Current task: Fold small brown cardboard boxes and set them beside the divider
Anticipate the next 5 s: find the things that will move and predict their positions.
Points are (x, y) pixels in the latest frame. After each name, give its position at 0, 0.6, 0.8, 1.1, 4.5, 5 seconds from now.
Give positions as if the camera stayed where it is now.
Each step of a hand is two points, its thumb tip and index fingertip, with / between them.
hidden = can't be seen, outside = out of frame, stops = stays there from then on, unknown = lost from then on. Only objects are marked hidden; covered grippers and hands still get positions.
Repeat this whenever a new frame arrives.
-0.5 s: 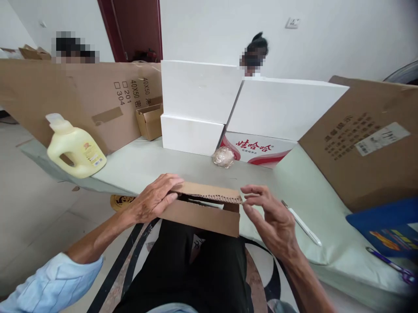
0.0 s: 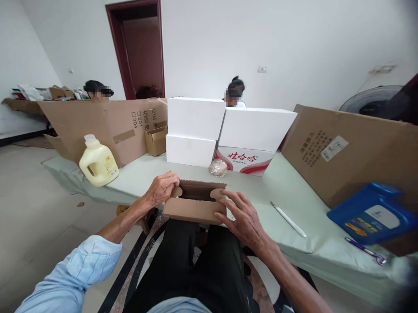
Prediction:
small brown cardboard box: (195, 203) (198, 203) (201, 200) (199, 198) hidden (281, 166)
small brown cardboard box: (156, 141) (156, 141) (156, 141) (156, 141) (156, 141) (154, 152)
left hand: (175, 180)/(179, 188) (168, 215)/(180, 195) (165, 215)/(177, 192) (167, 211)/(172, 190) (162, 137)/(159, 131) unknown
right hand: (217, 210)/(217, 202) (211, 223)/(220, 209) (220, 213)/(231, 203) (219, 209)/(232, 183) unknown

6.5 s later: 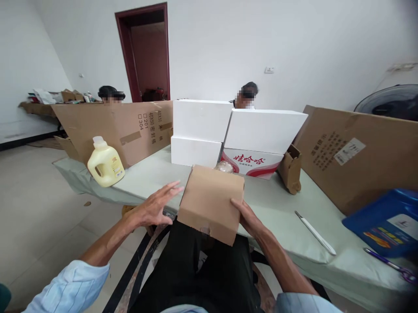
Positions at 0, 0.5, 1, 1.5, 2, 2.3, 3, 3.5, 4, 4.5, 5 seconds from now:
small brown cardboard box: (211, 203) (212, 209) (207, 207) (204, 192) (204, 192) (203, 193) (201, 198) (204, 196) (208, 198) (211, 198) (211, 197)
strip of clear tape: (205, 231) (210, 234) (211, 205) (209, 193) (207, 182) (207, 183) (205, 185) (207, 180) (234, 176) (228, 167) (224, 170)
left hand: (172, 219)/(185, 188) (180, 211)/(192, 194) (189, 195)/(197, 192) (193, 175)/(191, 182) (184, 207)/(196, 181) (184, 207)/(196, 179) (187, 214)/(194, 182) (187, 207)/(197, 182) (186, 207)/(201, 180) (188, 204)/(202, 176) (188, 202)/(202, 176)
right hand: (229, 198)/(225, 193) (234, 200)/(221, 209) (232, 201)/(222, 215) (225, 192)/(228, 180) (224, 186)/(226, 176) (220, 189)/(218, 180) (210, 188)/(206, 189) (209, 175)/(207, 181) (235, 170)/(237, 178) (230, 164)/(229, 166) (226, 171)/(225, 171)

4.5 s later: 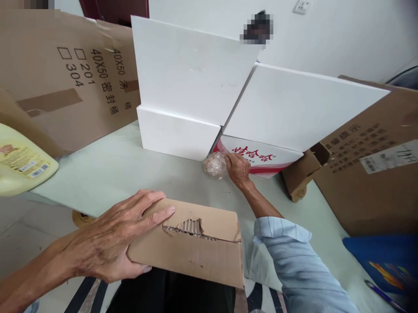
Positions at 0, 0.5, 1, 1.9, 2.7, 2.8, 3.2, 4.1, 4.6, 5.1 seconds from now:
small brown cardboard box: (189, 241) (190, 237) (192, 233) (187, 252) outside outside outside outside (192, 287) (194, 259)
left hand: (146, 254)/(176, 207) (146, 249)/(175, 205) (149, 246)/(177, 201) (152, 269)/(175, 212) (127, 302)/(150, 260) (127, 291)/(147, 262) (131, 312)/(159, 290) outside/(123, 272) (132, 292)/(110, 230) (157, 226)/(123, 192)
right hand: (225, 156)/(223, 158) (218, 165)/(217, 164) (213, 173)/(216, 161) (223, 268)/(227, 236) outside outside outside outside outside/(266, 273) (233, 300)/outside

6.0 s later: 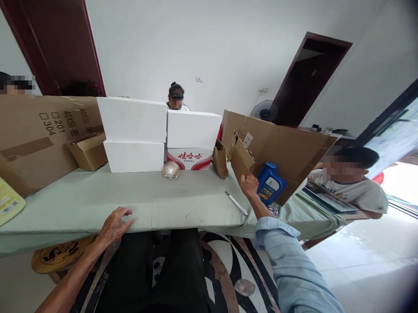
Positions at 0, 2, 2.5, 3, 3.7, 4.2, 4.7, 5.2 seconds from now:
small brown cardboard box: (242, 160) hidden hidden hidden (223, 157) stops
small brown cardboard box: (89, 152) (89, 152) (97, 147) (82, 173) (138, 211) (152, 213) (152, 208) (147, 206)
left hand: (132, 219)/(132, 216) (94, 149)/(83, 137) (95, 148)/(91, 145) (58, 182)/(59, 185) (102, 199)/(103, 197) (114, 238)/(124, 204) (121, 235)/(115, 187) (125, 230)/(113, 188)

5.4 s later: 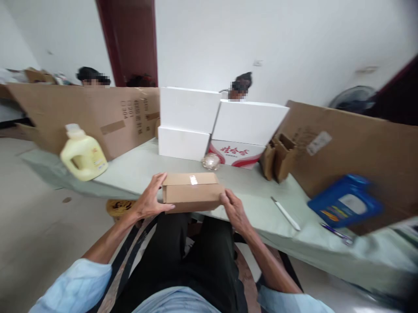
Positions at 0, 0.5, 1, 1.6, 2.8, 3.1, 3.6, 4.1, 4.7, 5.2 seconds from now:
small brown cardboard box: (193, 191) (189, 195) (189, 195) (195, 196) (195, 199) (195, 197) (193, 195) (186, 198) (191, 196) (191, 194)
white utility knife: (286, 214) (286, 214) (282, 210) (229, 198) (218, 199) (237, 193) (238, 199) (248, 204) stops
strip of clear tape: (193, 180) (190, 183) (190, 184) (196, 184) (198, 188) (196, 186) (191, 181) (190, 186) (188, 185) (188, 183)
left hand: (171, 205)/(168, 172) (168, 205)/(168, 177) (168, 208)/(168, 180) (173, 214)/(173, 179) (173, 217)/(176, 180) (171, 216)/(172, 179) (170, 217)/(170, 180) (167, 218)/(170, 186) (184, 200)/(189, 195) (189, 194)/(192, 192)
right hand: (220, 192)/(214, 190) (233, 198)/(227, 194) (285, 216)/(282, 217) (235, 200)/(231, 200) (223, 199)/(226, 203) (242, 193)/(241, 195) (241, 193)/(241, 194) (205, 200)/(204, 193) (205, 191)/(205, 196) (205, 186)/(205, 194)

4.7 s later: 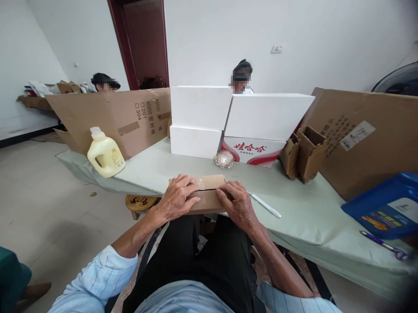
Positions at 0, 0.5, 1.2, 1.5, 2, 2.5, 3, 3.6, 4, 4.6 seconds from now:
strip of clear tape: (201, 183) (200, 181) (201, 181) (202, 181) (200, 181) hidden hidden hidden hidden (195, 170)
left hand: (197, 197)/(202, 193) (201, 192)/(205, 190) (203, 186)/(202, 193) (203, 187)/(202, 193) (195, 186)/(199, 183) (200, 190)/(203, 188) (197, 187)/(199, 193) (198, 183)/(198, 187) (198, 181)/(197, 185) (199, 169)/(193, 172)
right hand: (218, 189)/(218, 195) (217, 184)/(218, 193) (217, 184)/(218, 192) (217, 184)/(218, 192) (217, 185)/(217, 193) (218, 189)/(219, 197) (217, 190)/(217, 195) (216, 191)/(213, 194) (215, 193)/(215, 178) (216, 192)/(213, 184)

